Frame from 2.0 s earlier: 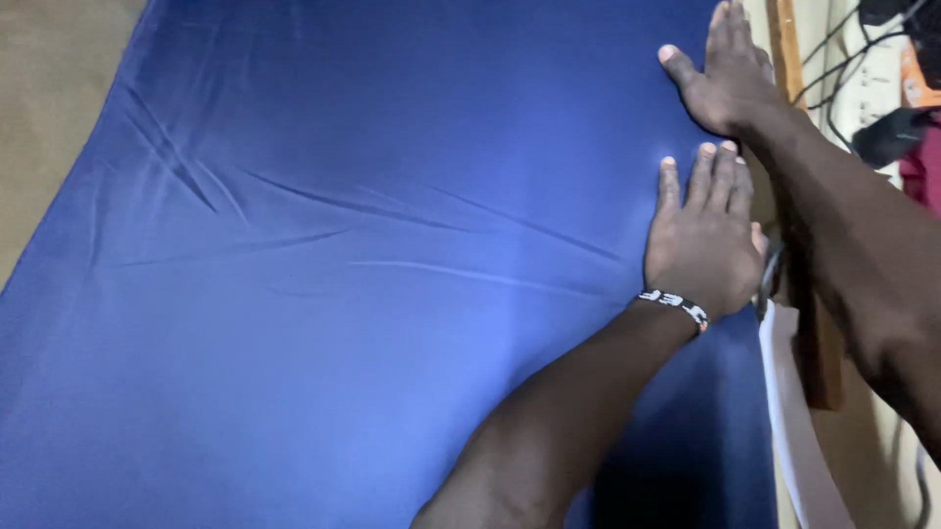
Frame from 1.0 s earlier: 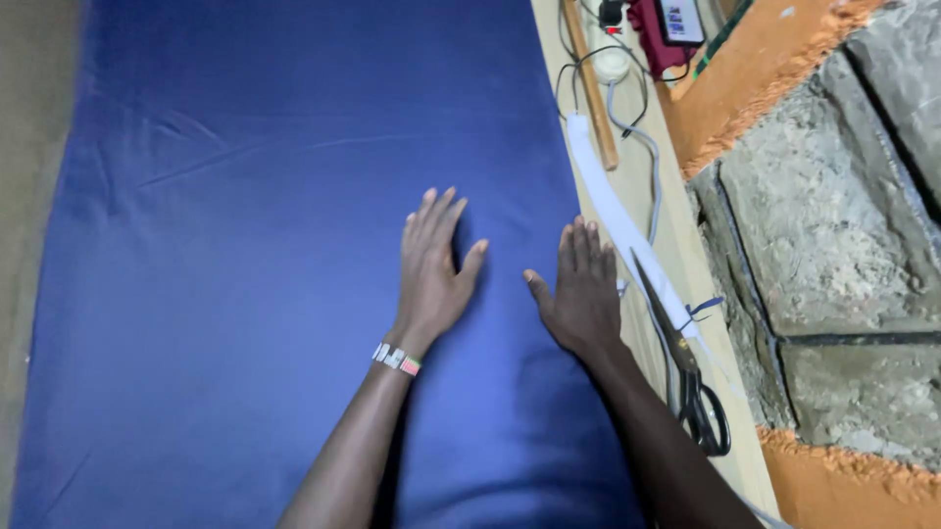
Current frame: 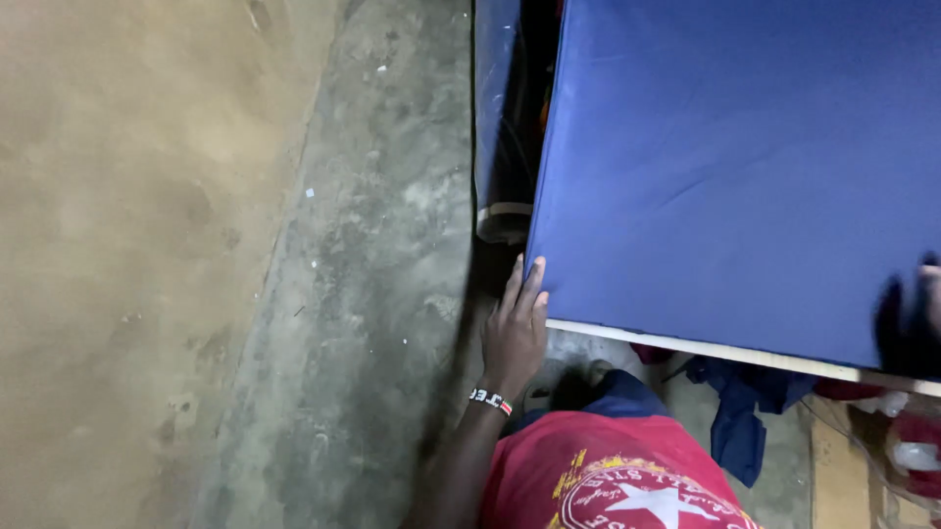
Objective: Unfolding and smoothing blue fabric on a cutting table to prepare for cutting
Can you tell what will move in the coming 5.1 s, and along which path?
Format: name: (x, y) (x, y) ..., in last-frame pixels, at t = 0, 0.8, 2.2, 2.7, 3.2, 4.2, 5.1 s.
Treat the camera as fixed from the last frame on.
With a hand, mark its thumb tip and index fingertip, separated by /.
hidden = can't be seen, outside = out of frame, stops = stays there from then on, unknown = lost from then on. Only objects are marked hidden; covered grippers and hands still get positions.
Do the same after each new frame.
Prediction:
blue fabric sheet: hidden hidden (335, 130) (306, 180) (289, 135) (340, 148) (305, 86)
left hand: (542, 297)/(540, 261) (477, 286)/(487, 269) (265, 230)/(256, 226) (225, 268)/(227, 255) (293, 228)/(322, 239) (240, 198)/(264, 196) (349, 129)/(357, 155)
right hand: (900, 275)/(934, 255) (504, 266)/(516, 218) (437, 209)/(459, 197) (402, 281)/(408, 271) (310, 205)/(343, 201) (425, 168)/(445, 163) (304, 188)/(312, 183)

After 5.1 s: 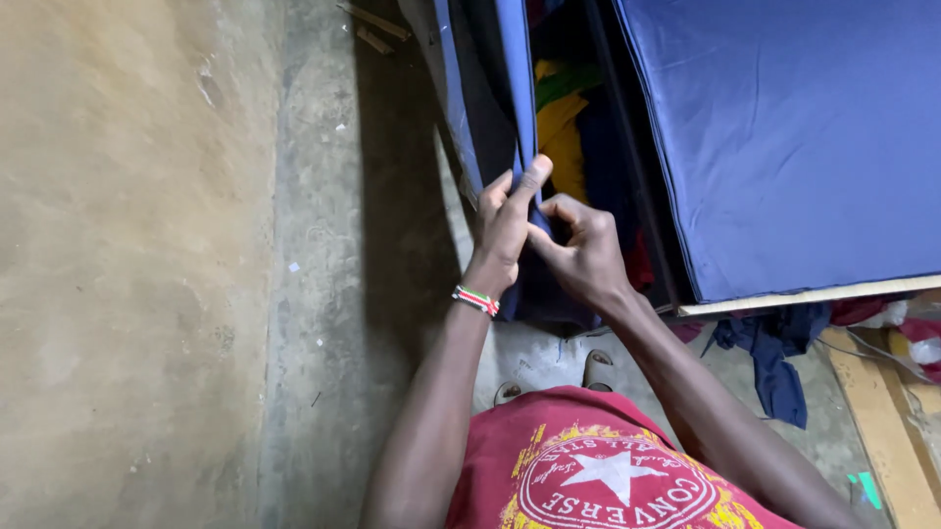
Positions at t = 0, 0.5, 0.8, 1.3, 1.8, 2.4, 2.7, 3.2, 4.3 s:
blue fabric sheet: (500, 125) (507, 148) (533, 169) (522, 177) (542, 183) (538, 189) (533, 194) (535, 193) (530, 170)
left hand: (542, 160)/(539, 186) (506, 176)/(511, 182) (495, 206)/(492, 234) (520, 249)/(523, 267) (564, 256)/(565, 271) (559, 283)/(555, 290) (553, 293)/(552, 302) (556, 299)/(565, 314) (572, 275)/(574, 295)
right hand: (518, 226)/(530, 219) (561, 278)/(567, 274) (598, 241)/(606, 240) (569, 269)/(573, 263) (568, 288)/(575, 292) (566, 309)/(573, 304) (565, 319)/(567, 309) (566, 316)/(574, 309) (599, 276)/(569, 261)

